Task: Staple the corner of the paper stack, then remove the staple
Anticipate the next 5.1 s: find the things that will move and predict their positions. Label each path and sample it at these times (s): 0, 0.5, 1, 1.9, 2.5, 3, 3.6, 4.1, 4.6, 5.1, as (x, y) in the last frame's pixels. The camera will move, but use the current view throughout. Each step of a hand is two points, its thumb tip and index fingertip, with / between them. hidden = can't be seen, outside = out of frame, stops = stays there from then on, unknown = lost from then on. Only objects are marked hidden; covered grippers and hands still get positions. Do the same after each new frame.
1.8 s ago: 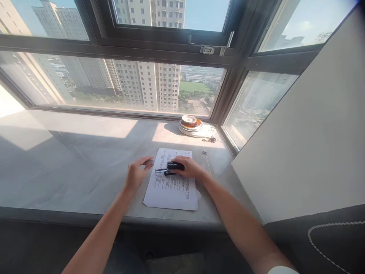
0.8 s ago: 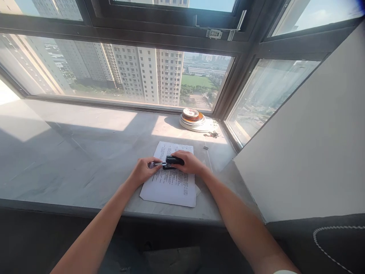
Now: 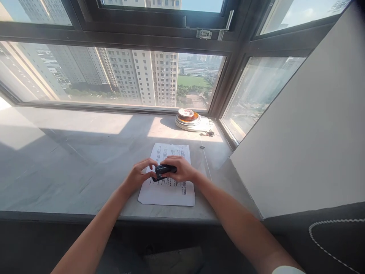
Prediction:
black stapler with orange button: (165, 171) (166, 164) (197, 137) (162, 164) (194, 171) (191, 167) (136, 164) (164, 167) (167, 167) (163, 169)
stack of printed paper: (168, 175) (168, 175) (170, 178) (169, 179) (198, 187) (194, 182) (136, 180) (166, 183) (170, 185) (170, 185)
left hand: (158, 171)/(157, 169) (152, 160)/(153, 160) (154, 164)/(154, 164) (145, 159)/(150, 155) (144, 161)/(149, 158) (111, 167)/(118, 165) (96, 169)/(99, 166) (97, 167)/(99, 165) (97, 167)/(98, 165) (101, 165)/(107, 162)
right hand: (161, 176)/(160, 170) (162, 168)/(162, 161) (197, 135)/(199, 131) (159, 168)/(158, 160) (198, 153)/(193, 153) (184, 154)/(186, 144) (133, 151)/(135, 140) (163, 154)/(163, 141) (167, 153)/(165, 145) (162, 176)/(160, 171)

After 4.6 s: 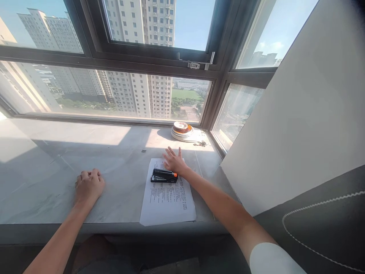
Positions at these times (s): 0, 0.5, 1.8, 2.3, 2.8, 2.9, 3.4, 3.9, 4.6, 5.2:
black stapler with orange button: (164, 176) (161, 177) (187, 152) stops
left hand: (98, 177)/(98, 175) (102, 175)/(107, 172) (167, 163)/(168, 158) (166, 160)/(170, 158) (166, 158)/(169, 159) (167, 160)/(169, 159) (167, 160)/(169, 161) (166, 157)/(168, 159) (164, 157)/(166, 159) (172, 165)/(173, 158)
right hand: (165, 162)/(163, 155) (160, 184)/(159, 178) (186, 152)/(183, 146) (185, 152)/(181, 147) (185, 152)/(181, 147) (185, 152)/(181, 147) (185, 152)/(180, 148) (186, 151)/(180, 144) (183, 152)/(180, 147) (186, 151)/(180, 146)

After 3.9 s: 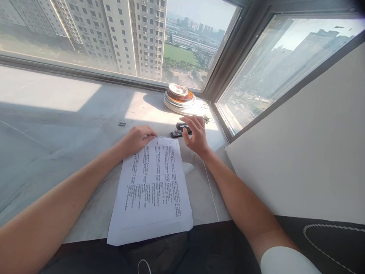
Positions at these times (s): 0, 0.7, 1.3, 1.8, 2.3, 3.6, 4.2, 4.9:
black stapler with orange button: (181, 130) (182, 130) (182, 129) (182, 129) (181, 132) (179, 136) (175, 135) (173, 135)
left hand: (154, 136)/(158, 138) (151, 136)/(155, 138) (163, 147)/(164, 137) (162, 151)/(163, 139) (162, 151)/(164, 138) (163, 149)/(166, 143) (166, 150)/(169, 149) (167, 150)/(172, 149)
right hand: (184, 130)/(176, 118) (179, 130)/(175, 123) (183, 129)/(176, 121) (182, 129)/(175, 122) (180, 133)/(172, 125) (179, 137)/(171, 134) (174, 133)/(169, 138) (172, 136)/(165, 137)

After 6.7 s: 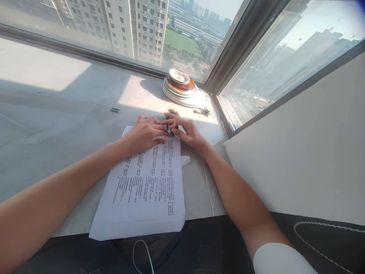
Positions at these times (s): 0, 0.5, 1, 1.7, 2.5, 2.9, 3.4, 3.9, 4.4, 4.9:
black stapler with orange button: (171, 124) (171, 122) (172, 125) (182, 120) (187, 116) (190, 114) (152, 135) (153, 139) (150, 138) (159, 119)
stack of printed paper: (144, 180) (144, 179) (145, 182) (151, 190) (150, 192) (152, 172) (152, 182) stops
left hand: (164, 139)/(169, 138) (164, 139)/(167, 140) (164, 141)/(167, 141) (164, 145)/(169, 144) (158, 151)/(165, 145) (158, 137)/(162, 133) (113, 92)/(121, 107) (77, 77)/(104, 88) (98, 79)/(119, 93) (138, 102)/(149, 107)
right hand: (172, 130)/(170, 134) (169, 134)/(168, 138) (170, 127)/(166, 127) (179, 116)/(177, 113) (189, 117)/(189, 111) (189, 116)/(195, 118) (149, 141)/(162, 139) (161, 123)/(163, 133) (147, 146)/(144, 132) (165, 127)/(148, 121)

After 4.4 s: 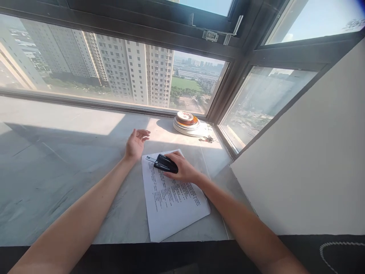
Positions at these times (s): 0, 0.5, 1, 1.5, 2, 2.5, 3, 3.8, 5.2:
black stapler with orange button: (167, 164) (173, 148) (181, 143) (168, 160) (172, 162) (172, 162) (172, 162) (174, 158) (177, 160)
small strip of staples: (140, 144) (140, 144) (140, 144) (140, 144) (140, 144) (144, 142) (149, 141) (161, 142) hidden
small strip of staples: hidden hidden hidden (156, 138) (167, 156) (204, 148) stops
left hand: (136, 127)/(146, 133) (159, 138)/(166, 140) (157, 138)/(159, 137) (157, 139)/(156, 136) (171, 161)/(169, 154) (144, 145)/(144, 143) (151, 140)/(151, 139) (161, 142)/(165, 142) (167, 158)/(167, 156)
right hand: (165, 170)/(162, 159) (178, 154)/(165, 151) (185, 152)/(178, 138) (168, 169)/(169, 151) (168, 160)/(161, 157) (205, 143)/(204, 145) (198, 140)/(195, 143) (171, 158)/(170, 148) (175, 162)/(171, 152)

